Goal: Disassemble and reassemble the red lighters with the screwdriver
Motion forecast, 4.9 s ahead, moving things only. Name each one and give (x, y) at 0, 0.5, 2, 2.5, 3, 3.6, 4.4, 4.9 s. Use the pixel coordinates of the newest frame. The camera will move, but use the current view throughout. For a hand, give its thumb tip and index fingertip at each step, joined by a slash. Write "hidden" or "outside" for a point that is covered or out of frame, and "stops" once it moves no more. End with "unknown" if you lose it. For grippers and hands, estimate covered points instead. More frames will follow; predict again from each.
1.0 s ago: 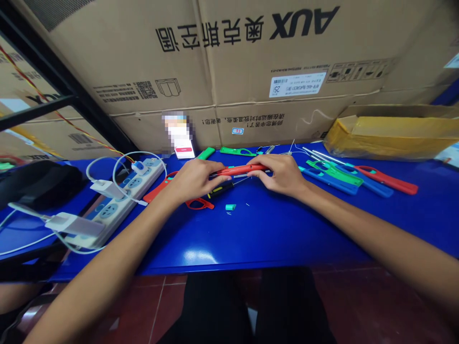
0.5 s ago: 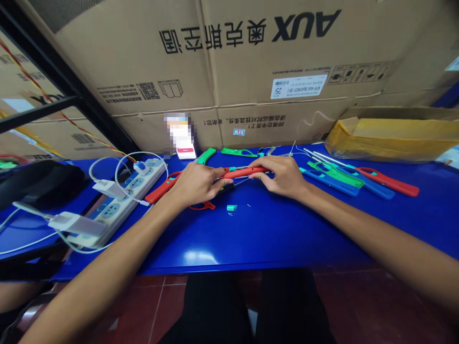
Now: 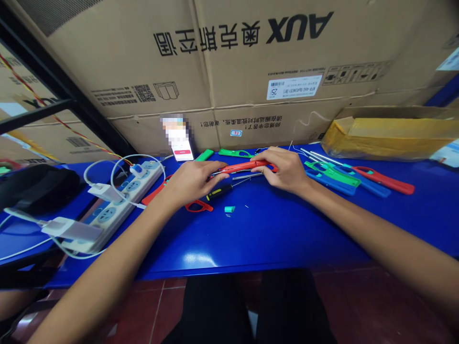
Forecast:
left hand: (228, 176)/(229, 168) (224, 174)/(223, 180) (228, 177)/(233, 168) (229, 177)/(229, 171) (228, 177)/(225, 177) (226, 178)/(220, 183) (226, 173)/(228, 167) (223, 171)/(224, 177)
right hand: (254, 167)/(252, 165) (256, 167)/(254, 165) (252, 171)/(249, 168) (251, 171)/(249, 168) (252, 171)/(250, 168) (248, 176)/(245, 170) (247, 170)/(245, 164) (239, 181)/(235, 171)

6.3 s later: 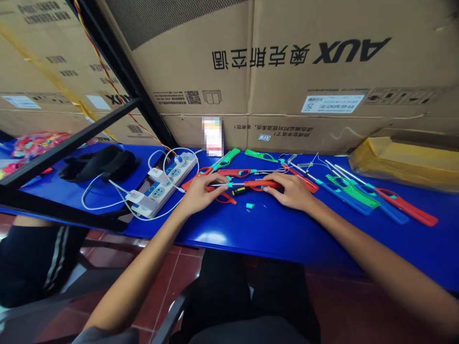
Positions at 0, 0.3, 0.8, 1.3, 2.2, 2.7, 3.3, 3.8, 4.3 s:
red utility lighter with metal nozzle: (258, 184) (256, 186) (255, 188) (256, 188) (257, 186) (257, 186) (269, 178) (262, 176) (263, 177)
left hand: (228, 187)/(229, 184) (235, 188)/(237, 188) (240, 189)/(240, 190) (240, 189)/(239, 191) (245, 190)/(245, 187) (245, 188)/(247, 185) (256, 201)/(257, 194) (255, 160)/(251, 170) (253, 164)/(252, 177)

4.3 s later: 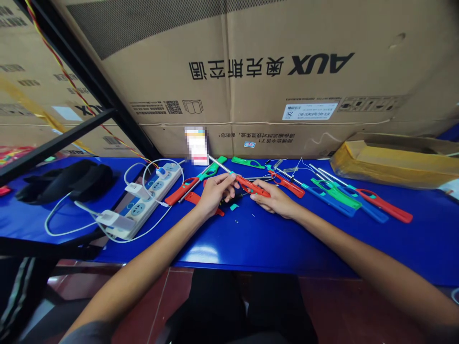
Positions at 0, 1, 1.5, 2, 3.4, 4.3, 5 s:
left hand: (238, 174)/(238, 186) (239, 177)/(237, 189) (239, 177)/(237, 189) (239, 177)/(240, 179) (232, 172)/(236, 172) (236, 173)/(242, 174) (232, 169)/(234, 168)
right hand: (248, 196)/(249, 192) (250, 197)/(252, 192) (250, 197)/(251, 192) (253, 195)/(247, 186) (252, 195)/(245, 190) (252, 193)/(244, 191) (251, 196)/(242, 175)

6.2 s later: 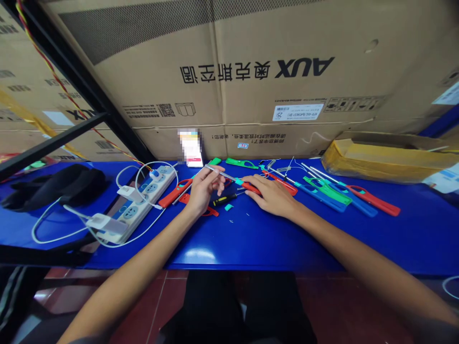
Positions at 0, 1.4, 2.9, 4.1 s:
red utility lighter with metal nozzle: (249, 186) (259, 172) (266, 167) (251, 179)
left hand: (222, 170)/(225, 171) (213, 166)/(214, 163) (223, 178)/(224, 173) (207, 164)/(207, 175)
right hand: (247, 191)/(240, 182) (262, 176)/(257, 166) (274, 168)/(268, 167) (255, 182)/(256, 175)

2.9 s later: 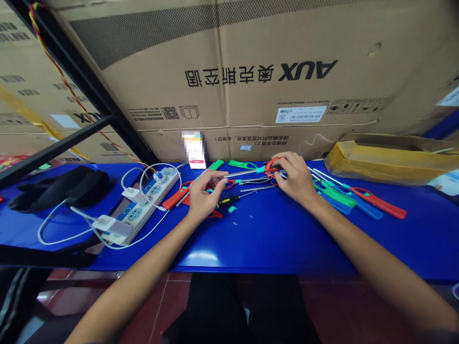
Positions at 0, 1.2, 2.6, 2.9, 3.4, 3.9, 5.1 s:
red utility lighter with metal nozzle: (270, 169) (255, 181) (248, 186) (250, 181) (248, 184) (247, 186) (247, 189)
left hand: (228, 180)/(228, 176) (212, 166)/(211, 177) (212, 169)/(208, 172) (211, 188)/(209, 186) (206, 193)/(207, 189) (205, 191)/(206, 188) (203, 192)/(203, 192)
right hand: (278, 171)/(272, 169) (258, 184)/(259, 177) (257, 196)/(253, 180) (260, 185)/(259, 177) (263, 183)/(259, 180) (258, 188)/(254, 181) (250, 192)/(247, 186)

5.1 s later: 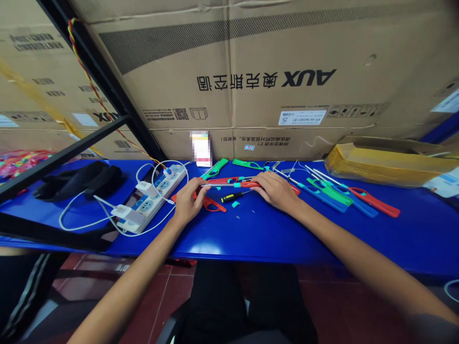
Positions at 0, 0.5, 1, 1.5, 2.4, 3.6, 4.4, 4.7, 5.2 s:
left hand: (209, 186)/(210, 186) (212, 189)/(212, 187) (214, 191)/(213, 191) (215, 191)/(215, 189) (235, 186)/(238, 181) (239, 191)/(239, 190) (232, 187)/(234, 183) (232, 186)/(235, 180) (231, 188)/(240, 184)
right hand: (252, 188)/(250, 182) (252, 188)/(251, 184) (254, 187)/(248, 178) (254, 187)/(248, 180) (250, 186)/(249, 173) (249, 191)/(248, 187) (251, 188)/(251, 182) (253, 186)/(253, 180) (249, 189)/(248, 182)

